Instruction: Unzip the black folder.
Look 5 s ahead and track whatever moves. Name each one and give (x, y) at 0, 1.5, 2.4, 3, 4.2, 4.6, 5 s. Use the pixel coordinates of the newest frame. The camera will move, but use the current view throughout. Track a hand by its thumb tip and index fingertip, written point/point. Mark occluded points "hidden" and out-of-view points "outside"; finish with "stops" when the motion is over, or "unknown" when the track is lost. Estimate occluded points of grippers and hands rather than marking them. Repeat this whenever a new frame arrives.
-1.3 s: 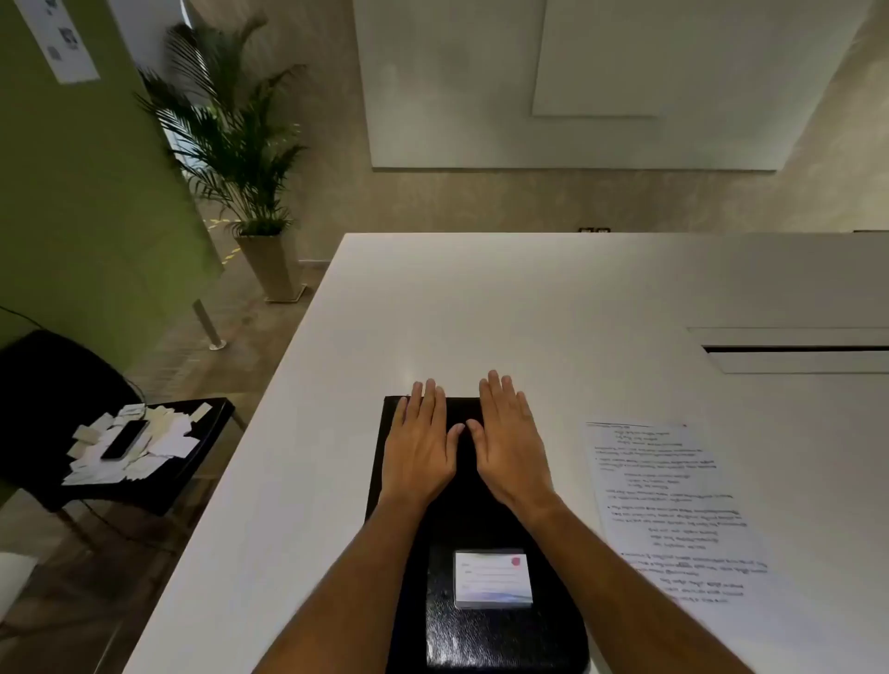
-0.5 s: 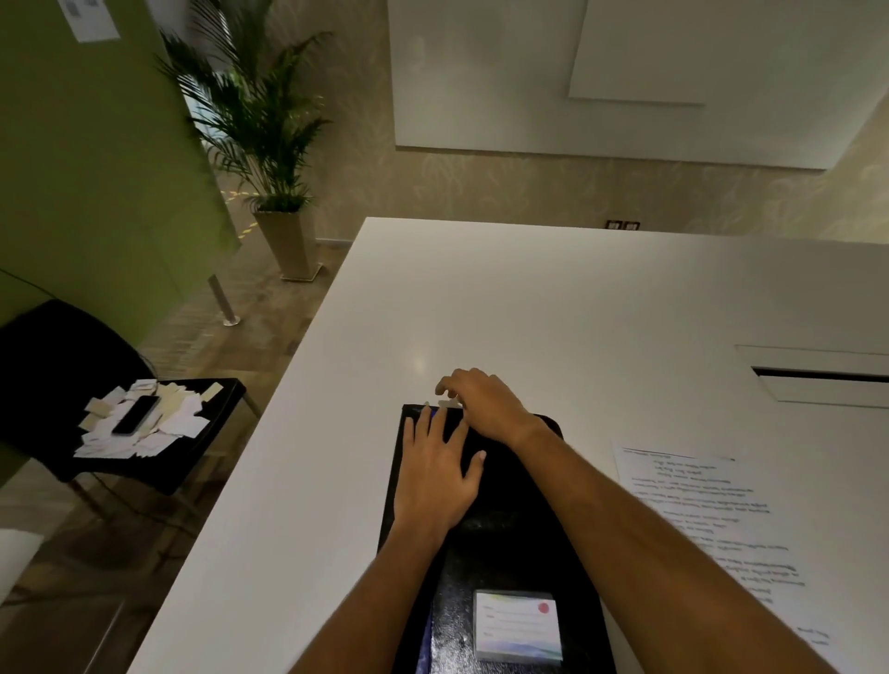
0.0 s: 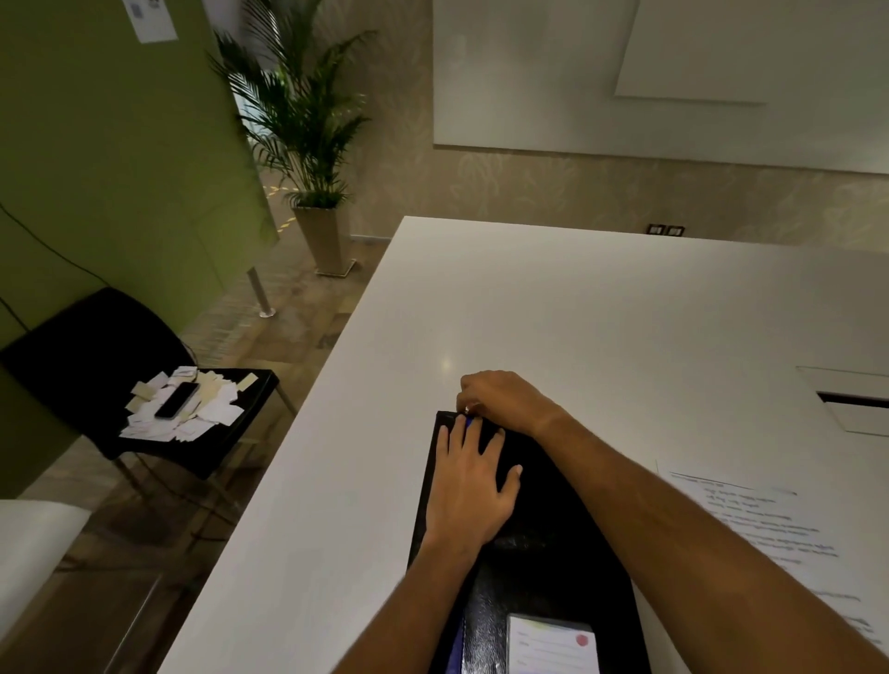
black zippered portfolio folder: (525, 563) (518, 549) (523, 561) (515, 554) (506, 553) (506, 559) (506, 563)
left hand: (517, 463)/(499, 433) (455, 420)/(460, 412) (465, 418)/(464, 421) (547, 442)/(516, 423) (538, 433)/(500, 424) stops
right hand: (471, 410)/(466, 414) (482, 408)/(476, 408) (491, 412)/(490, 417) (549, 416)/(547, 421) (607, 478)/(607, 486) (624, 530)/(624, 540) (647, 598)/(641, 603)

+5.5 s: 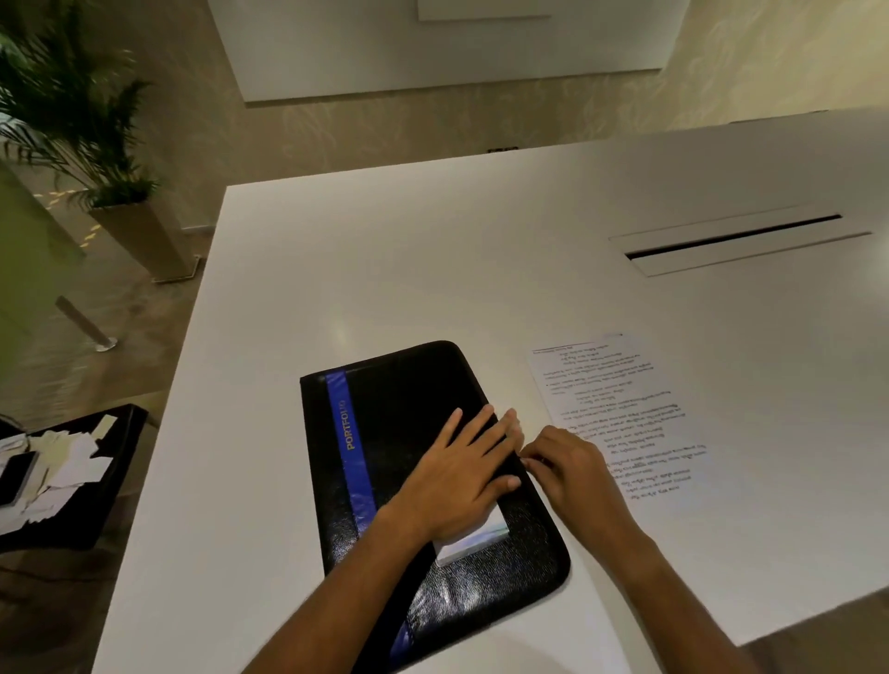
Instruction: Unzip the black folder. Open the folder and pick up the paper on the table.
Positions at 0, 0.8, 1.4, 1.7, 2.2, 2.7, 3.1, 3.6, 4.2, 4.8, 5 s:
black zippered portfolio folder: (421, 486) (418, 493) (419, 478) (418, 477) (422, 480) (426, 482) (413, 489) (336, 508) (291, 520) (305, 511) (325, 508)
left hand: (516, 474)/(518, 426) (512, 472)/(516, 445) (544, 608)/(549, 504) (542, 588)/(551, 508) (542, 570)/(561, 497) (537, 562)/(561, 478) (469, 571)/(507, 503) (94, 666)/(128, 570) outside (99, 557)/(58, 552) (131, 558)/(98, 548)
right hand: (527, 460)/(525, 463) (577, 568)/(568, 567) (568, 596)/(567, 593) (539, 631)/(534, 634) outside outside (428, 656)/(430, 623) (452, 640)/(443, 631) (449, 616)/(447, 627) (453, 549)/(447, 559) (464, 543)/(460, 552)

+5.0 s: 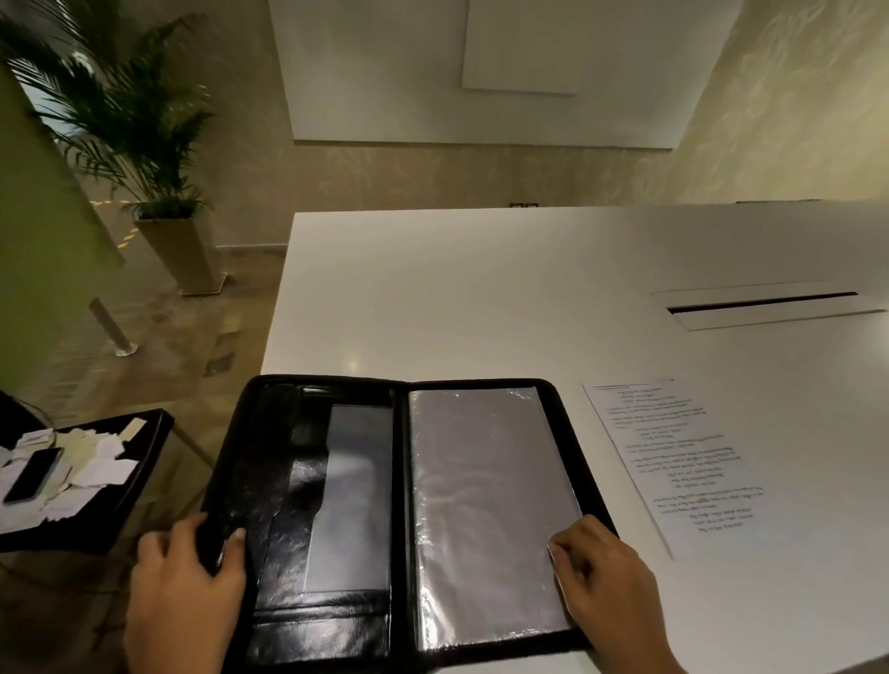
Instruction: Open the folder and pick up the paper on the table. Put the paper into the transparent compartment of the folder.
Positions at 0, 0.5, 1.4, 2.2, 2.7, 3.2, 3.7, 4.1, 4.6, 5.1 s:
black zippered portfolio folder: (403, 517) (401, 482) stops
printed white paper sheets: (678, 461) (678, 461) (678, 461) (678, 460) (690, 454) (703, 389) (595, 370) (573, 353) (586, 272) (552, 265)
left hand: (237, 544)/(205, 532) (352, 486)/(340, 467) (657, 429)/(603, 408) (636, 422)/(613, 417) (635, 423)/(610, 416) (672, 370)/(652, 354) (550, 359)/(543, 343) (455, 328)/(483, 343) (460, 397)/(457, 400) (486, 394)/(476, 398)
right hand: (550, 559)/(551, 565) (634, 488)/(630, 487) (694, 455)/(743, 450) (691, 453)/(729, 442) (712, 455)/(713, 434) (742, 408)/(722, 378) (610, 393)/(610, 376) (598, 373)/(595, 357) (595, 301)/(605, 281) (557, 293)/(565, 279)

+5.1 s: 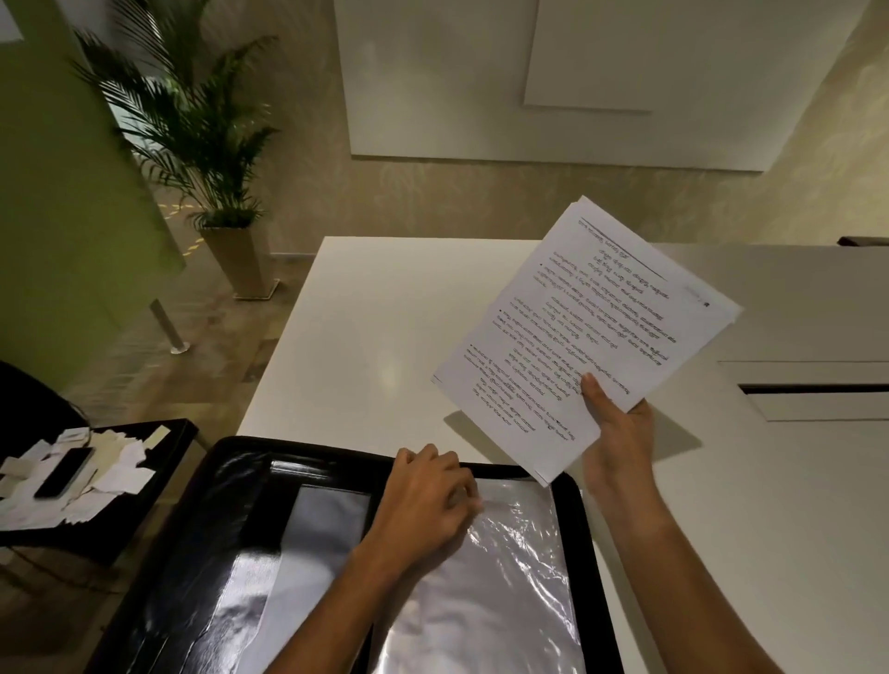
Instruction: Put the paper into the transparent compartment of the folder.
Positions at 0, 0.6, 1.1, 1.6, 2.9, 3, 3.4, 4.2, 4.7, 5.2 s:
printed white paper sheets: (581, 341) (544, 359) (524, 373) (522, 376) (490, 390) (493, 391) (504, 400) (492, 424) (492, 446) (491, 483)
left hand: (482, 494)/(470, 495) (507, 489)/(501, 495) (476, 490)/(458, 497) (415, 483)/(414, 482) (425, 484)/(419, 485) (428, 478)/(419, 480) (426, 476)/(423, 477) (468, 485)/(452, 477) (522, 477)/(512, 478) (526, 479)/(517, 479)
right hand: (584, 379)/(597, 359) (552, 392)/(561, 372) (541, 401)/(544, 378) (540, 406)/(543, 380) (518, 391)/(519, 368) (520, 394)/(521, 368) (531, 400)/(534, 377) (516, 415)/(518, 390) (516, 439)/(512, 410) (530, 420)/(517, 406)

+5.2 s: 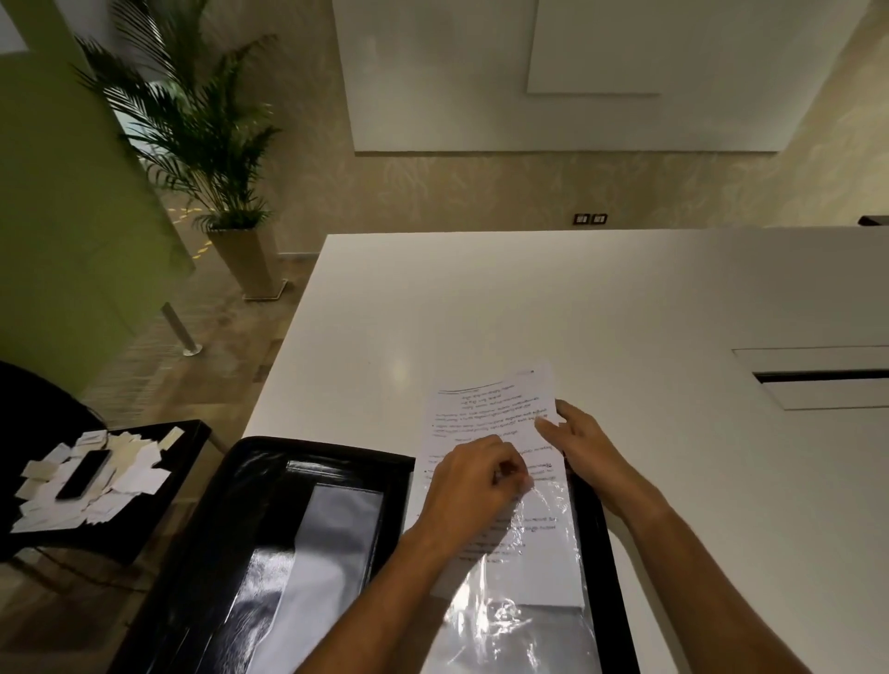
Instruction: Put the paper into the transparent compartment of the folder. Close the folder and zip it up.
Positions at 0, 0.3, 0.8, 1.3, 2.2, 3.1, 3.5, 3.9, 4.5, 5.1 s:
black zippered portfolio folder: (389, 573) (389, 573) (389, 573) (389, 573) (389, 573) (389, 573) (389, 573) (400, 557) (486, 591) (509, 554)
printed white paper sheets: (497, 479) (495, 518) (492, 540) (491, 575) (497, 660) (497, 660) (497, 660) (497, 660) (497, 660) hidden
left hand: (532, 475)/(523, 476) (529, 474)/(520, 473) (521, 475)/(520, 476) (526, 478)/(527, 476) (523, 480)/(516, 479) (456, 625)/(461, 584) outside/(284, 647) outside outside outside
right hand: (536, 415)/(522, 401) (534, 449)/(522, 444) (553, 433)/(538, 428) (532, 454)/(516, 458) (571, 479)/(571, 478) (506, 652)/(520, 619) outside outside outside outside

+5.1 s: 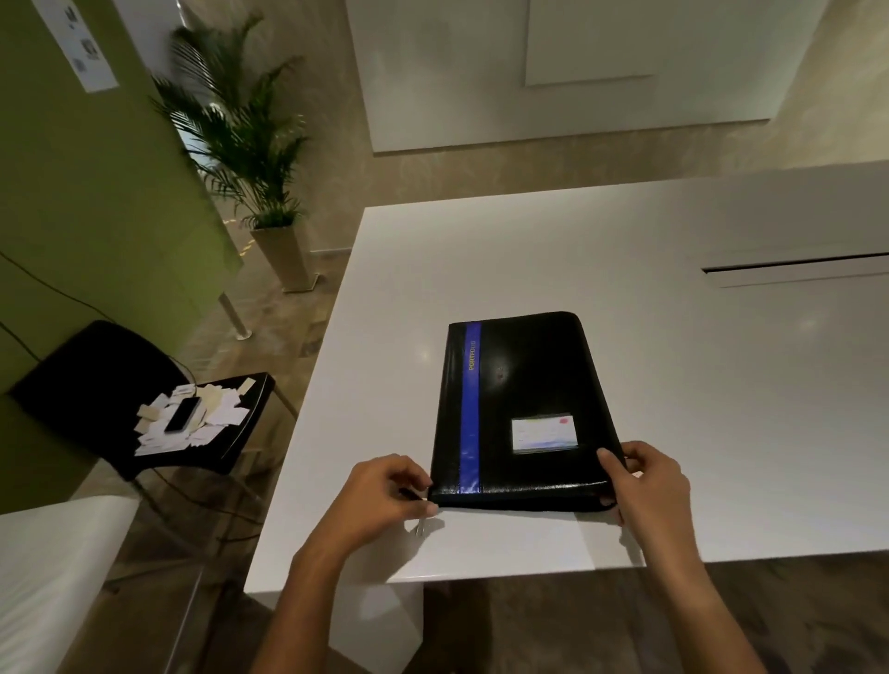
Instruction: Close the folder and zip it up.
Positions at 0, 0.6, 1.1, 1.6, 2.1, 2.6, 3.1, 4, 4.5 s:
black zippered portfolio folder: (521, 410) (524, 415) (528, 415) (522, 417) (516, 418) (510, 435) (516, 448) (502, 456) (499, 456)
left hand: (437, 510)/(430, 488) (427, 497)/(429, 490) (420, 496)/(424, 491) (412, 495)/(414, 490) (405, 494)/(407, 491) (609, 519)/(608, 475) (609, 495)/(608, 476) (575, 359)/(550, 337) (574, 359)/(551, 335)
right hand: (604, 453)/(607, 457) (396, 525)/(423, 506) (428, 517)/(433, 513) (471, 531)/(480, 528) (593, 542)/(606, 540) (612, 523)/(613, 522) (624, 467)/(630, 471) (604, 392)/(608, 395) (594, 355)/(597, 356)

